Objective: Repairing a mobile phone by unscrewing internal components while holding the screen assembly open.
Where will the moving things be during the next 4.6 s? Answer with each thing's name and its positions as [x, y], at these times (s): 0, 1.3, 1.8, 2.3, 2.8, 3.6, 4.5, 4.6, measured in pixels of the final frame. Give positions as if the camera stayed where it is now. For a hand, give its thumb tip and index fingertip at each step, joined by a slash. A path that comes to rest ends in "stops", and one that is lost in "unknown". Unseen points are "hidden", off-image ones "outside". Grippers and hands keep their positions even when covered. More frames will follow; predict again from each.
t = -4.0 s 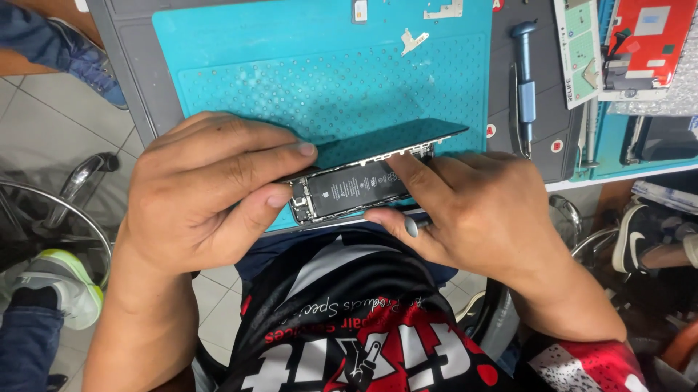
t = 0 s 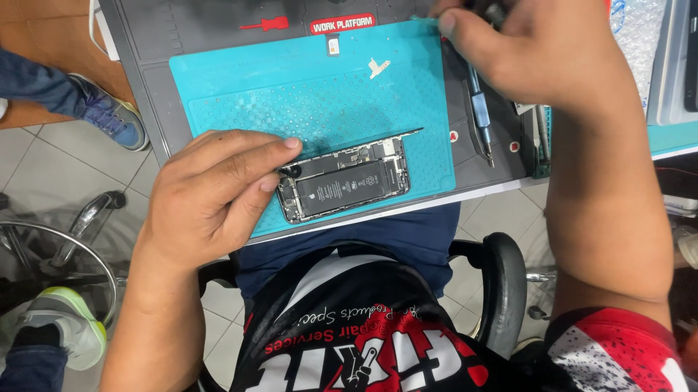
black and silver precision screwdriver: hidden [423, 203] [377, 209] [373, 210] [367, 209] [381, 221] [418, 217] [488, 204]
left hand: [270, 171]/[294, 149] [325, 173]/[312, 124] [331, 181]/[329, 172] [321, 178]/[334, 163] [327, 179]/[339, 161] [336, 177]/[339, 155] [348, 188]/[344, 165] [347, 189]/[343, 166]

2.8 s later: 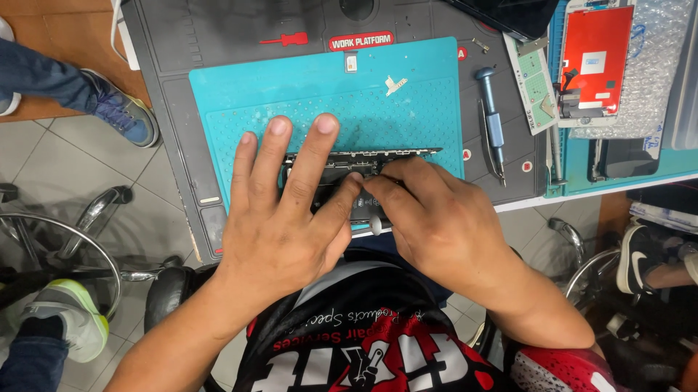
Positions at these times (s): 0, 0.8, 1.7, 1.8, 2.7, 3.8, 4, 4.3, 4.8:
black and silver precision screwdriver: [378, 224] [391, 236] [430, 236] [503, 228] [505, 46] [538, 84] [503, 199] [433, 200] [431, 201]
left hand: [340, 195]/[353, 177] [349, 192]/[354, 171] [360, 204]/[358, 180] [359, 204]/[357, 182] [372, 214]/[361, 181] [368, 211]/[358, 182] [365, 202]/[355, 185] [369, 208]/[355, 184] [361, 201]/[357, 184]
right hand: [400, 196]/[371, 181] [392, 230]/[377, 178] [420, 218]/[406, 186] [465, 219]/[459, 191] [519, 46]/[591, 33] [551, 94]/[638, 74] [535, 197]/[607, 175] [453, 205]/[504, 189] [450, 204]/[502, 189]

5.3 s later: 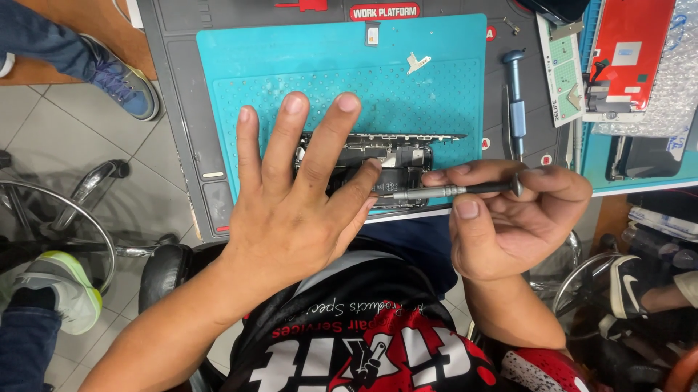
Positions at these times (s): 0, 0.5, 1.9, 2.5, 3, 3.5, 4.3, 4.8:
black and silver precision screwdriver: [449, 192] [457, 198] [425, 172] [407, 170] [404, 177] [407, 175] [529, 23] [575, 72]
left hand: [373, 184]/[370, 168] [388, 198]/[371, 167] [387, 193]/[366, 167] [388, 199]/[369, 167] [387, 195]/[368, 167] [389, 196]/[369, 168] [387, 197]/[369, 168] [382, 194]/[368, 171]
right hand: [466, 200]/[526, 187] [479, 200]/[546, 187] [441, 188]/[484, 188] [404, 193]/[435, 172] [417, 191]/[431, 188] [425, 191]/[427, 180] [555, 28]/[613, 23] [609, 78]/[651, 68]

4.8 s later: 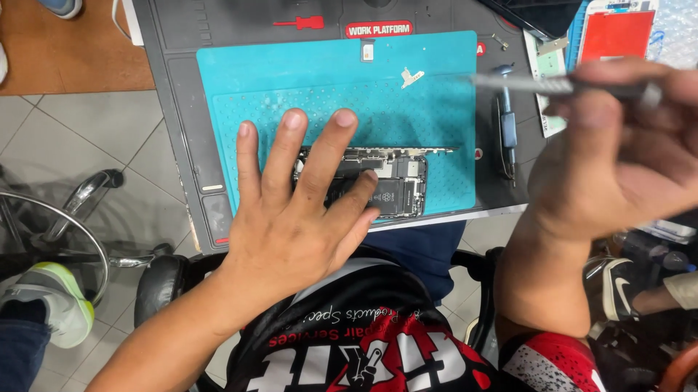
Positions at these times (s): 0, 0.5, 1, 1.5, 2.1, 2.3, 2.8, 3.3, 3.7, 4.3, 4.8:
black and silver precision screwdriver: [562, 86] [449, 197] [448, 197] [450, 196] [474, 190] [454, 179] [443, 176] [419, 169] [411, 169] stops
left hand: [379, 203]/[365, 180] [378, 202]/[366, 178] [369, 191]/[368, 176] [369, 194]/[368, 178] [382, 208]/[366, 177] stops
right hand: [594, 93]/[633, 83] [487, 200]/[524, 183] [482, 200]/[521, 185] [487, 203]/[525, 186] [497, 202]/[552, 197] [483, 192]/[530, 188] [466, 189]/[504, 186] [402, 194]/[445, 171] [422, 183]/[446, 175] [429, 175]/[457, 169] [421, 180]/[444, 165]

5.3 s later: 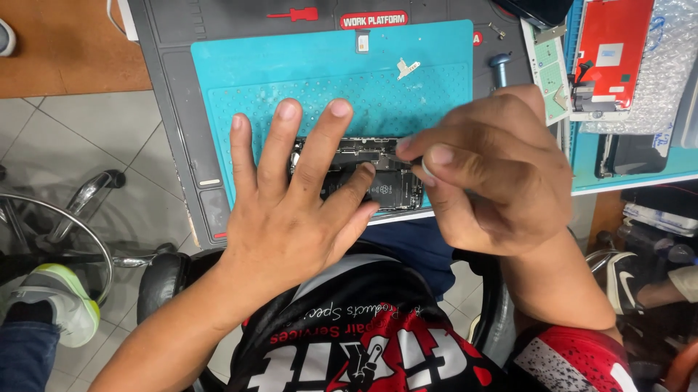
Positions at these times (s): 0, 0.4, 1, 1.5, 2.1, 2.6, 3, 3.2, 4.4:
black and silver precision screwdriver: [410, 161] [548, 54] [556, 105] [442, 194] [442, 194] [441, 193] [441, 194] [451, 196] [409, 177]
left hand: [383, 200]/[362, 171] [379, 200]/[362, 172] [374, 195]/[362, 174] [374, 196]/[363, 170] [362, 190]/[364, 171] [364, 188]/[364, 171] [371, 193]/[363, 171] [381, 201]/[364, 171] [383, 200]/[362, 172]
right hand: [425, 171]/[439, 163] [575, 59]/[650, 47] [581, 114]/[647, 91] [473, 197]/[520, 185] [475, 199]/[520, 185] [472, 199]/[518, 186] [472, 201]/[516, 188] [482, 199]/[532, 187] [403, 196]/[433, 182]

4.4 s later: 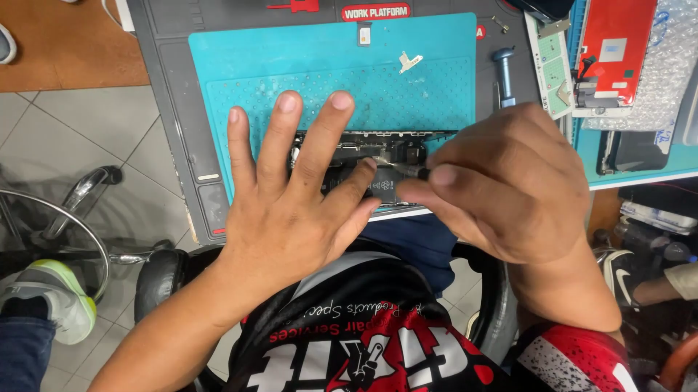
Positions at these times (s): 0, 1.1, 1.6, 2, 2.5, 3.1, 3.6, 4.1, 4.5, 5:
black and silver precision screwdriver: [412, 171] [421, 174] [413, 172] outside [500, 8] [446, 180] stops
left hand: [384, 196]/[364, 167] [383, 194]/[364, 167] [385, 194]/[366, 165] [380, 196]/[363, 168] [379, 196]/[365, 168] [370, 187]/[367, 167] stops
right hand: [406, 191]/[438, 176] [418, 194]/[459, 191] [413, 195]/[448, 174] outside [531, 14]/[593, 6] [474, 182]/[521, 165] [480, 184]/[526, 168] [471, 185]/[518, 172] [468, 184]/[517, 173] [474, 184]/[523, 174]

